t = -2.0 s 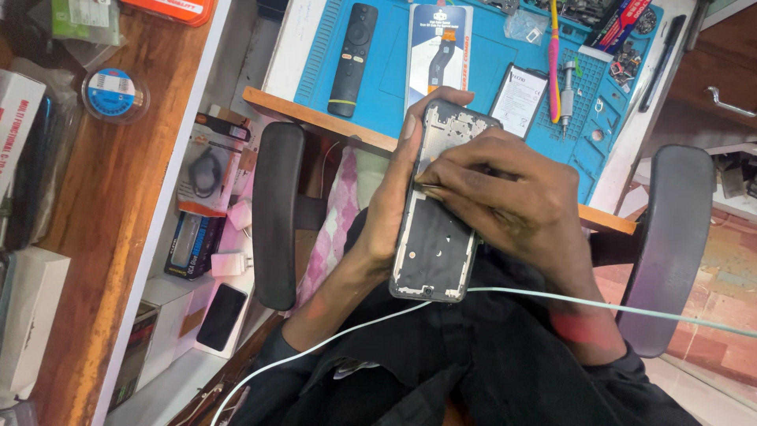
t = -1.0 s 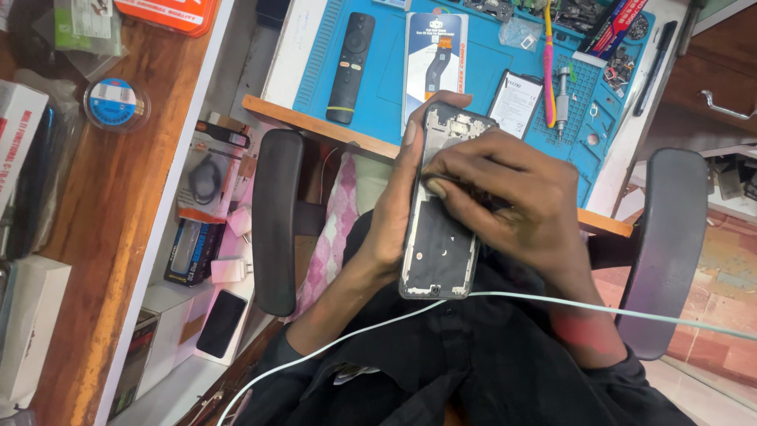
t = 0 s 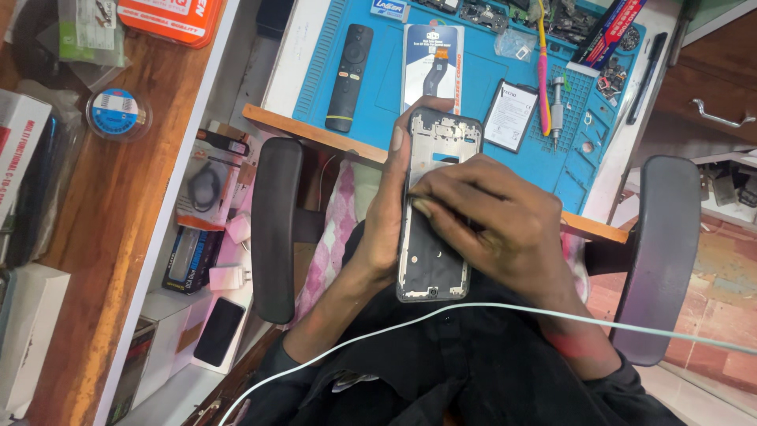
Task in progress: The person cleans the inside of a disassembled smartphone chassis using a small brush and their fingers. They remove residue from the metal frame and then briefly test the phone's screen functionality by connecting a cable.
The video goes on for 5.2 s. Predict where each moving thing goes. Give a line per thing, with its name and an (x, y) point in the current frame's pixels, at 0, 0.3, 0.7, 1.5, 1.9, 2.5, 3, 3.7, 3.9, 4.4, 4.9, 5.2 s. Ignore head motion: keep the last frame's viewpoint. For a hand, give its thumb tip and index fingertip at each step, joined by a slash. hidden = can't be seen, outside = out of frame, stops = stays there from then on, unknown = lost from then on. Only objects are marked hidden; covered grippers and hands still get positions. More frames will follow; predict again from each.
small scraping blade: (413, 196) (413, 202) (414, 197) (417, 208) (410, 231) (436, 129) (436, 128) (441, 124) (439, 124) (431, 139) stops
left hand: (391, 132)/(443, 113) (388, 136)/(440, 118) (387, 138)/(439, 117) (389, 133)/(439, 111) (381, 130)/(443, 106) (395, 141)/(459, 107) (399, 140)/(460, 111) (402, 143)/(460, 116) (402, 141)/(459, 114) (402, 141)/(457, 108) (402, 139)/(452, 107) (400, 140)/(451, 104)
right hand: (422, 211)/(422, 188) (424, 211)/(423, 187) (424, 210)/(423, 187) (430, 215)/(427, 190) (428, 234)/(422, 212) (447, 140)/(457, 111) (448, 140)/(455, 116) (450, 135)/(460, 114) (447, 134)/(456, 113) (445, 146)/(448, 123) (443, 148)/(442, 125) (442, 154)/(443, 128)

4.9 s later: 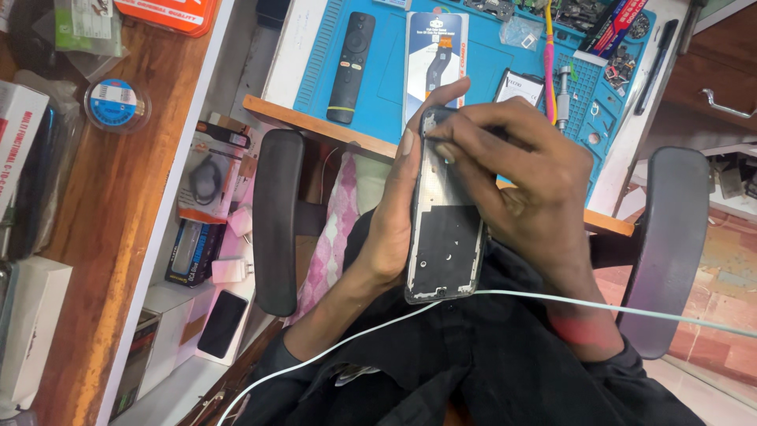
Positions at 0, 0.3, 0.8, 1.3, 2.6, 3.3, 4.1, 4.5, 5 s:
smartphone chassis: (450, 204) (450, 207) (446, 207) (448, 201) (443, 188) (439, 180) (434, 177) (434, 171) (437, 164)
small scraping blade: (432, 138) (432, 136) (423, 160) (427, 158) (415, 178) (411, 197) (402, 210) (404, 202) (408, 201)
left hand: (404, 133)/(455, 101) (403, 134)/(454, 97) (401, 133)/(453, 89) (399, 128)/(454, 96) (386, 117)/(446, 88) (387, 110)/(446, 85) (381, 105)/(438, 83) (381, 97)/(434, 78) (381, 93)/(432, 73)
right hand: (446, 141)/(444, 119) (445, 148)/(446, 121) (438, 162)/(438, 137) (439, 162)/(438, 138) (425, 197)/(423, 173) (426, 210)/(423, 186) (418, 223)/(414, 198) (419, 218)/(414, 191) (423, 214)/(420, 186)

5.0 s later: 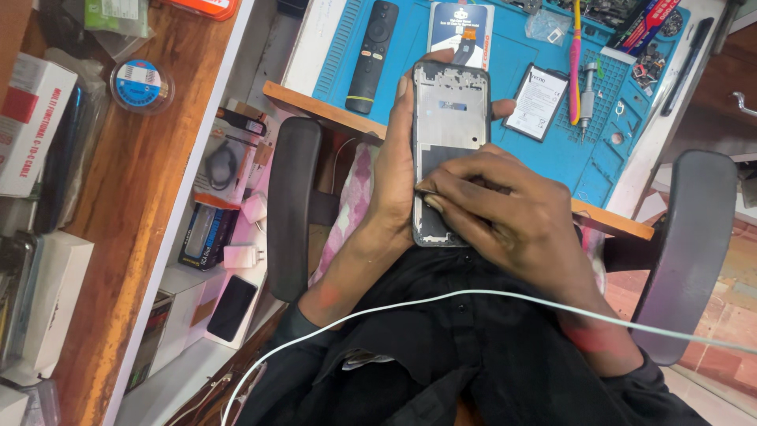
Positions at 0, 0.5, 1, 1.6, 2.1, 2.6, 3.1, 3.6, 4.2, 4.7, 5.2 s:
smartphone chassis: (452, 155) (452, 147) (452, 148) (449, 153) (450, 157) (450, 152) (468, 195) (481, 189) (464, 123) (474, 110) (475, 110)
small scraping blade: (421, 192) (426, 186) (426, 169) (419, 198) (422, 198) (426, 193) (443, 246) hidden hidden (437, 158) (439, 152)
left hand: (398, 81)/(450, 62) (398, 75)/(452, 57) (399, 77)/(453, 56) (400, 83)/(449, 63) (401, 86)/(452, 65) (401, 88)/(451, 67) (419, 130)/(466, 110) (428, 132)/(487, 111) (391, 83)/(497, 54) (414, 63)/(534, 47) (413, 68)/(512, 42)
right hand: (437, 205)/(434, 177) (441, 198)/(437, 170) (438, 180)/(436, 153) (435, 213)/(429, 187) (438, 215)/(432, 190) (436, 207)/(433, 182) (457, 257)/(449, 230) (468, 229)/(475, 213) (463, 193)/(467, 152) (453, 177)/(457, 141) (453, 168)/(455, 135)

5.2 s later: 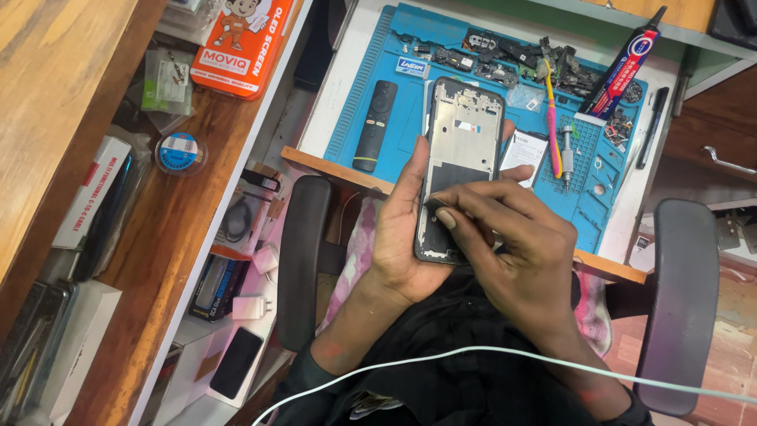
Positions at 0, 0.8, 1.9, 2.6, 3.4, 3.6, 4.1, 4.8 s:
small scraping blade: (433, 206) (428, 214) (433, 210) (430, 208) (418, 225) (420, 218) (424, 228) (426, 216)
left hand: (410, 142)/(486, 120) (409, 145)/(488, 140) (411, 146)/(487, 142) (409, 145)/(487, 144) (399, 145)/(472, 126) (402, 144)/(472, 131) (408, 143)/(469, 132) (406, 145)/(468, 126)
right hand: (445, 218)/(445, 192) (439, 217)/(440, 194) (443, 216)/(443, 196) (441, 215)/(442, 195) (431, 233)/(431, 206) (430, 226)/(433, 201) (437, 234)/(435, 209) (435, 222)/(437, 200)

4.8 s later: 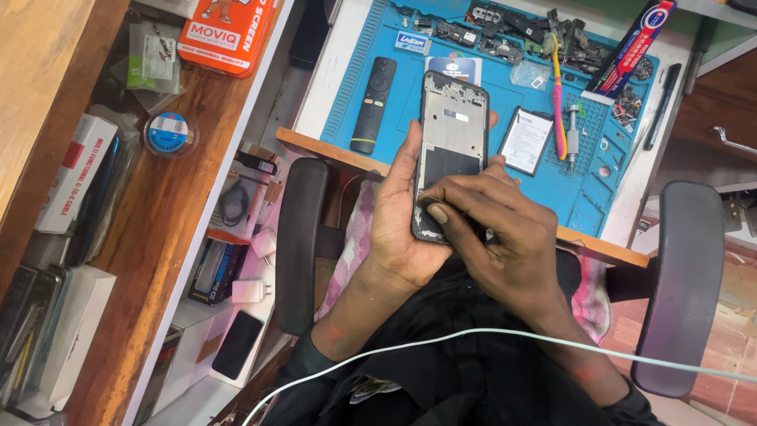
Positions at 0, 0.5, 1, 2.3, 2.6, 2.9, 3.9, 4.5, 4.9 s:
small scraping blade: (425, 204) (419, 216) (415, 217) (418, 219) (418, 230) (419, 223) (424, 224) (428, 221) (421, 221)
right hand: (434, 210)/(436, 187) (435, 224)/(435, 198) (432, 223)/(432, 198) (433, 227)/(433, 201) (432, 235)/(432, 209) (430, 230)/(432, 205) stops

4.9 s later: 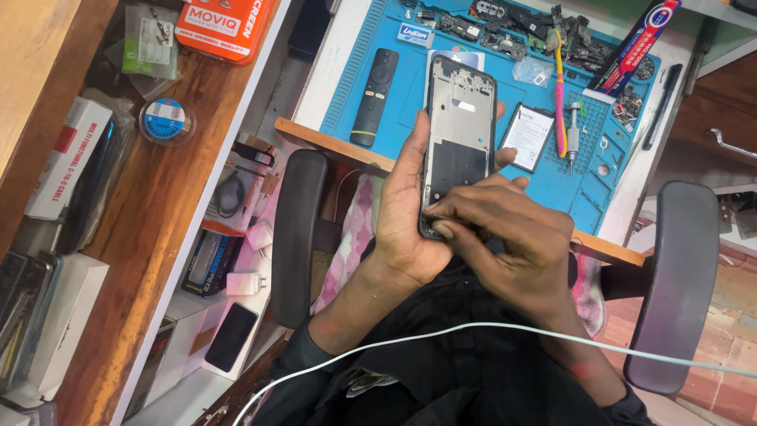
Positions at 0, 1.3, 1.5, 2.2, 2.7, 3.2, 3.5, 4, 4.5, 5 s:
small scraping blade: (431, 218) (429, 219) (424, 222) (428, 226) (429, 235) (431, 234) (435, 235) (429, 233) stops
left hand: (411, 119)/(481, 102) (413, 122)/(475, 108) (411, 122)/(474, 105) (409, 124)/(473, 112) (414, 124)/(483, 130) (416, 126)/(481, 123) (419, 128)/(485, 127) (417, 125)/(483, 122) stops
right hand: (439, 225)/(443, 202) (438, 227)/(438, 203) (436, 231)/(437, 205) (436, 230)/(433, 207) (455, 223)/(440, 210) (452, 220)/(438, 210) stops

